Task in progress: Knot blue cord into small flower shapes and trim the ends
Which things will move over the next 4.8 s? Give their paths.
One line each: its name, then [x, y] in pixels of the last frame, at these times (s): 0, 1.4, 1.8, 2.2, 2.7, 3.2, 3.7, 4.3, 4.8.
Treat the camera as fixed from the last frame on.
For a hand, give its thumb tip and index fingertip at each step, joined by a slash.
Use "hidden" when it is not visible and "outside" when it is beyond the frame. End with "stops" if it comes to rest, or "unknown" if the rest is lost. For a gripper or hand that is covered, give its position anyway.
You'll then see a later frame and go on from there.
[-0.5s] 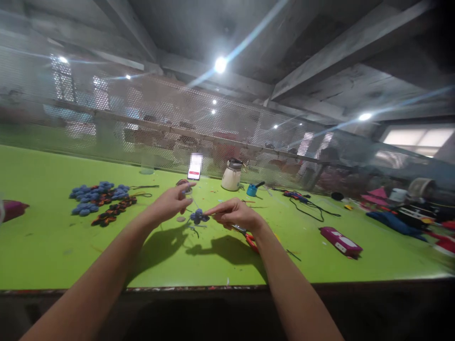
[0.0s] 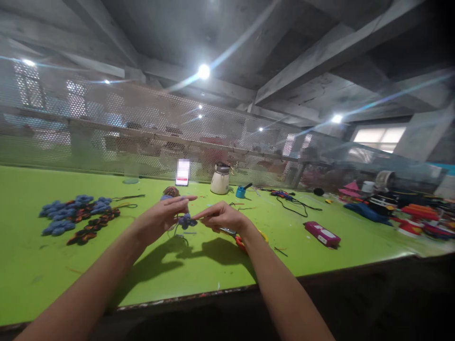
blue yarn flower: [186, 221] [184, 213] [184, 212] [183, 212] [181, 212] [179, 215] [182, 215] [185, 220] [184, 221]
green-handled crochet hook: [200, 219] [197, 216] [195, 216] [195, 215] [194, 215] [192, 215] [197, 217] [200, 220] [200, 220]
left hand: [189, 203]/[195, 199] [190, 215]/[188, 193] [190, 214]/[186, 192] [188, 217]/[188, 193] [189, 216]/[187, 194] [186, 218]/[188, 198] [187, 222]/[191, 196] [188, 227]/[198, 200] [189, 227]/[195, 200]
right hand: [204, 225]/[193, 218] [193, 216]/[185, 208] [192, 215]/[186, 208] [193, 217]/[188, 213] [191, 217]/[192, 217] [189, 216]/[193, 219] [198, 219]/[200, 221] [204, 222]/[206, 224] [202, 223]/[203, 225]

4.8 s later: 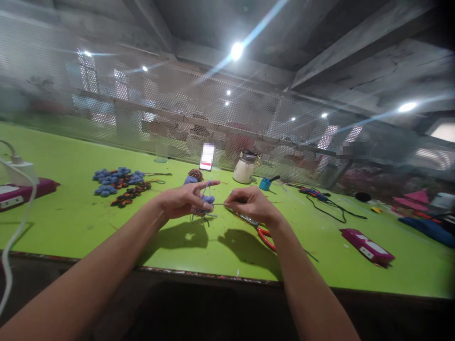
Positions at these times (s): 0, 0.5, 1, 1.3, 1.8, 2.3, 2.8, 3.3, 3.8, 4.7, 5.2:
blue yarn flower: [208, 202] [208, 201] [210, 196] [211, 191] [213, 191] [210, 195] [211, 192] [207, 196] [206, 196] [201, 186] [201, 188]
green-handled crochet hook: [223, 204] [223, 205] [222, 198] [223, 197] [225, 199] [222, 203] [222, 196] [220, 199] [217, 201] [224, 193] [217, 193]
left hand: [212, 209]/[219, 184] [210, 209]/[222, 185] [215, 205]/[219, 180] [216, 199]/[214, 171] [213, 194]/[212, 171] [208, 198]/[217, 170] [218, 189]/[211, 171] [213, 197]/[209, 177] [211, 200]/[214, 172] [208, 189]/[208, 168] [205, 191]/[212, 179]
right hand: [225, 207]/[226, 209] [226, 208]/[228, 210] [221, 198]/[220, 199] [218, 192]/[213, 187] [219, 193]/[214, 188] [216, 198]/[211, 195] [217, 195]/[212, 191] [215, 197]/[207, 192] [208, 198]/[210, 197] [220, 194]/[217, 195] [217, 197]/[217, 199]

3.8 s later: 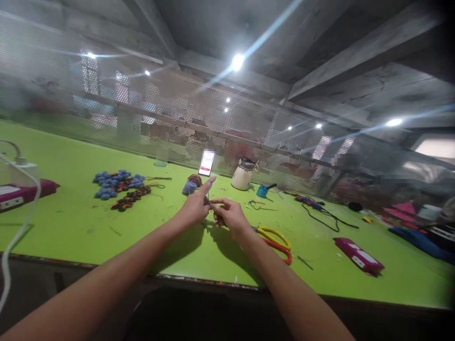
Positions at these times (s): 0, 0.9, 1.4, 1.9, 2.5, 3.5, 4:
blue yarn flower: [207, 202] [203, 192] [203, 194] [207, 201] [208, 211] [205, 200] [207, 203]
green-handled crochet hook: [218, 207] [224, 200] [218, 200] [222, 197] [230, 201] [233, 198] [226, 196]
left hand: [212, 206]/[215, 179] [210, 195]/[210, 175] [207, 197]/[214, 186] [214, 206]/[213, 194] [215, 219]/[216, 192] [220, 202]/[213, 203] [211, 209]/[222, 198]
right hand: [209, 204]/[210, 203] [221, 200]/[218, 201] [218, 203]/[218, 206] [221, 196]/[222, 200] [225, 194]/[226, 197] [227, 197]/[225, 197] [223, 199]/[223, 204]

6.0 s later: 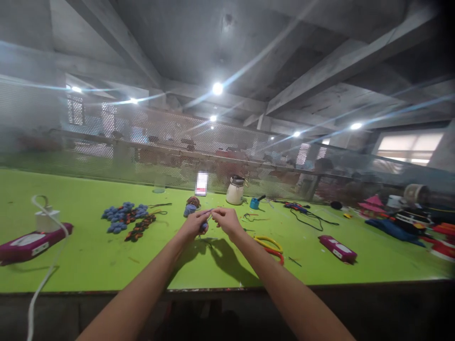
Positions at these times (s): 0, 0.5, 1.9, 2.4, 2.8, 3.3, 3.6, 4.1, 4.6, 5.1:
blue yarn flower: [204, 226] [212, 229] hidden [227, 234] [229, 233] [224, 226] [226, 223] [229, 219] [231, 216] [221, 223]
green-handled crochet hook: [231, 223] [242, 222] stops
small blue yarn ball: [191, 209] [191, 209] [191, 209] [191, 209] [191, 209] [192, 209] [193, 209] [223, 211] [236, 204] [227, 210]
left hand: [212, 213]/[215, 211] [217, 224]/[221, 215] [227, 231]/[229, 231] [226, 232]/[225, 240] [225, 235]/[224, 238] [208, 219]/[215, 217] [196, 215]/[196, 205] [221, 219]/[226, 202] [235, 220]/[235, 228] [221, 225]/[224, 224]
right hand: [212, 213]/[209, 214] [217, 223]/[220, 223] [221, 221]/[226, 203] [229, 215]/[228, 206] [234, 215]/[230, 205] [220, 217]/[220, 213] [213, 217]/[215, 212] [215, 211]/[218, 207] [231, 199]/[232, 204] [219, 209]/[221, 210]

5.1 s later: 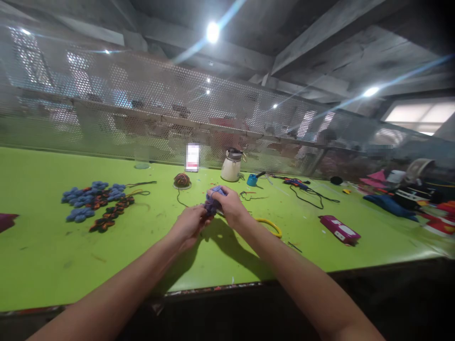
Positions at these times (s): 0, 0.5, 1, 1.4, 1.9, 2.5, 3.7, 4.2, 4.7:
blue yarn flower: [210, 208] [178, 220] [155, 217] [175, 216] [181, 226] [181, 228] [193, 223] [191, 226] [185, 224]
small blue yarn ball: [218, 193] [237, 175] [244, 181] [223, 195] stops
left hand: [211, 210]/[214, 209] [181, 214]/[189, 213] [157, 217]/[162, 212] [176, 217]/[176, 214] [181, 225]/[180, 224] [175, 229]/[180, 229] [194, 225]/[193, 221] [195, 229]/[193, 224] [198, 228]/[193, 221]
right hand: [208, 191]/[211, 192] [232, 168]/[233, 170] [234, 182]/[237, 179] [188, 223]/[174, 203] [209, 198]/[208, 201] [210, 199]/[207, 197] [197, 224]/[198, 223] [199, 222]/[197, 228] [198, 219]/[199, 225]

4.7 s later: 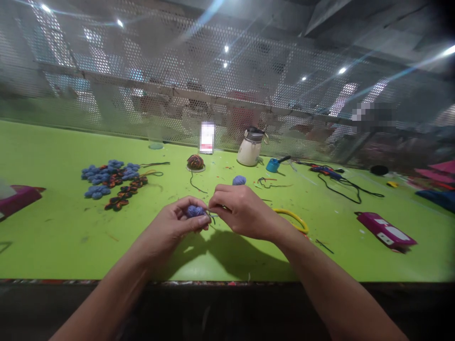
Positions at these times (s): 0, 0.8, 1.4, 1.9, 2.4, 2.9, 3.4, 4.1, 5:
blue yarn flower: [196, 212] [199, 205] [223, 188] [219, 190] [215, 194] [211, 193] [212, 192] [210, 190] [211, 188]
left hand: [211, 218]/[206, 210] [208, 203]/[206, 201] [214, 175]/[221, 181] [224, 197]/[220, 186] [216, 188]/[215, 187] [212, 185]/[211, 182] [213, 187]/[213, 180] [214, 193]/[214, 182] [214, 199]/[216, 182]
right hand: [211, 208]/[213, 215] [212, 196]/[209, 197] [224, 185]/[224, 186] [221, 187]/[225, 191] [220, 188]/[218, 194] [214, 190]/[219, 195] [213, 197]/[215, 195] [217, 201]/[217, 198] [217, 190]/[220, 189]

